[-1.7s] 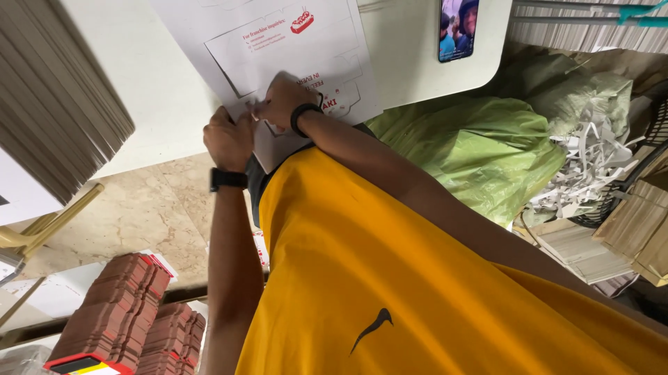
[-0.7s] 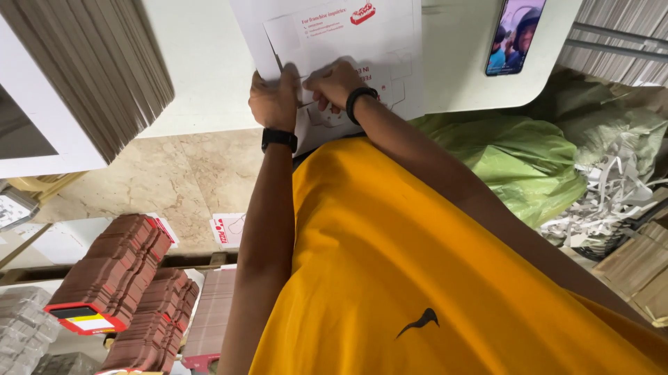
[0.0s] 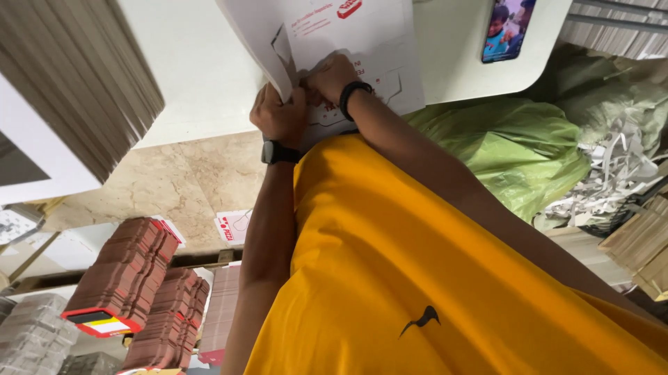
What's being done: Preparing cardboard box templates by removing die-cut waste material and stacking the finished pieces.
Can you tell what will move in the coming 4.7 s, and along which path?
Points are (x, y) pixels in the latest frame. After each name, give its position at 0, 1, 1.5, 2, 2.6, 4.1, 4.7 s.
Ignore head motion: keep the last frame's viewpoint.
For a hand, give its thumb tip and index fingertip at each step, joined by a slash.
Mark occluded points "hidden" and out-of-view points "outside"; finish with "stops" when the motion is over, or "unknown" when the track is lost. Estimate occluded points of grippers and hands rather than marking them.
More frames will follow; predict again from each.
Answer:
white die-cut cardboard sheet with red print: (334, 44) (319, 44) (319, 53) (313, 29) outside (288, 21) (300, 34)
left hand: (288, 92)/(287, 99) (286, 75)/(273, 84) (278, 76)/(268, 87) (281, 89)/(272, 88) (281, 76)/(262, 76) (364, 49)/outside (373, 93)/(330, 19)
right hand: (300, 80)/(309, 93) (283, 70)/(297, 95) (293, 110)/(310, 124) (301, 95)/(317, 88) (291, 98)/(311, 104) (363, 83)/(372, 90) (382, 84)/(387, 83)

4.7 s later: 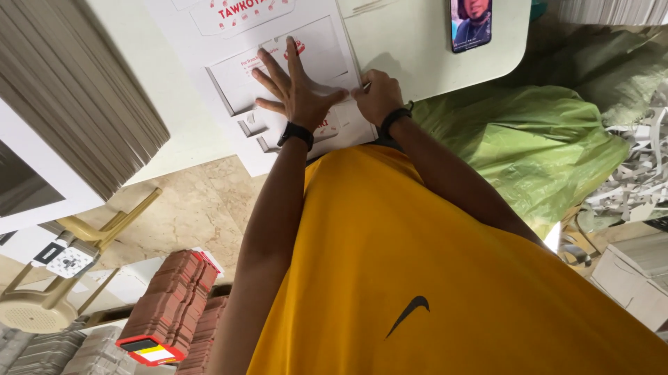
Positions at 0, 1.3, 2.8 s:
white die-cut cardboard sheet with red print: (266, 57) (248, 56) (245, 40)
left hand: (342, 99)/(289, 39) (317, 90)/(288, 40) (285, 165)/(288, 144)
right hand: (353, 90)/(361, 89) (307, 90)/(329, 97) (350, 113)/(346, 118)

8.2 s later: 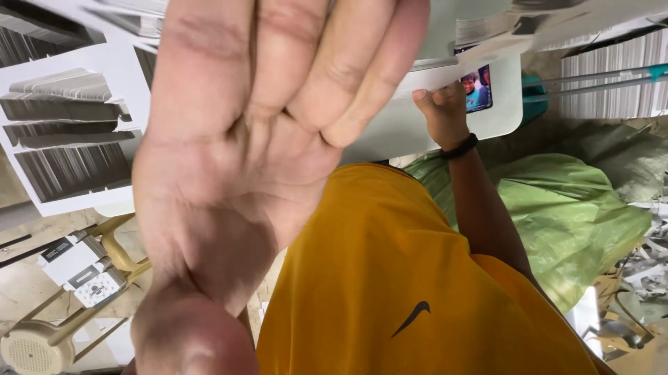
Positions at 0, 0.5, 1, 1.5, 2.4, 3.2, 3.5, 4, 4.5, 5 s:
white die-cut cardboard sheet with red print: (449, 57) (335, 107) (335, 124) (335, 113) (340, 116) (335, 111) (334, 108) (327, 113) (334, 125) (334, 129)
right hand: (417, 93)/(428, 62) (385, 104)/(385, 96) (382, 118)/(393, 127) (383, 114)/(392, 120) (342, 139)/(344, 144) (308, 164)/(316, 170) (302, 166)/(315, 171) (294, 167)/(310, 169) (332, 166)/(349, 170) (331, 167)/(348, 167)

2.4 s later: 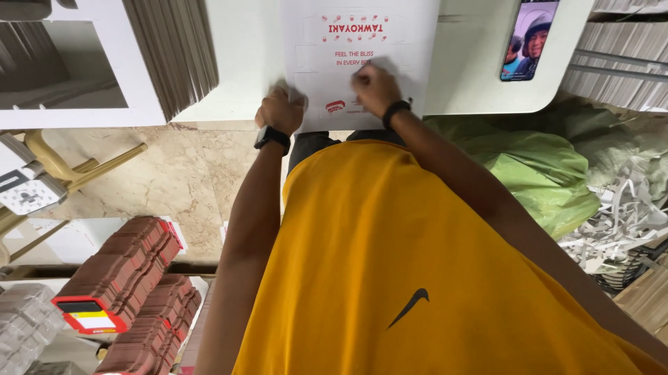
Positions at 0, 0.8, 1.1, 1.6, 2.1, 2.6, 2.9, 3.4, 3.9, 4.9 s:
white die-cut cardboard sheet with red print: (357, 47) (353, 40) (355, 37) (347, 44) (351, 61) (351, 66) (350, 65) (351, 70) (334, 76) (332, 63)
left hand: (298, 100)/(286, 100) (315, 101)/(295, 109) (308, 103)/(291, 109) (287, 118)/(292, 121) (284, 131)/(303, 125) (299, 128)/(313, 133) (292, 131)/(309, 131) (379, 121)/(377, 128) (356, 114)/(356, 124) (365, 113)/(351, 114)
right hand: (355, 80)/(356, 87) (310, 105)/(319, 115) (303, 106)/(318, 115) (295, 108)/(316, 115) (340, 115)/(361, 124) (340, 116)/(360, 121) (340, 115)/(360, 121) (342, 118)/(361, 121) (360, 108)/(346, 58) (384, 82)/(338, 46)

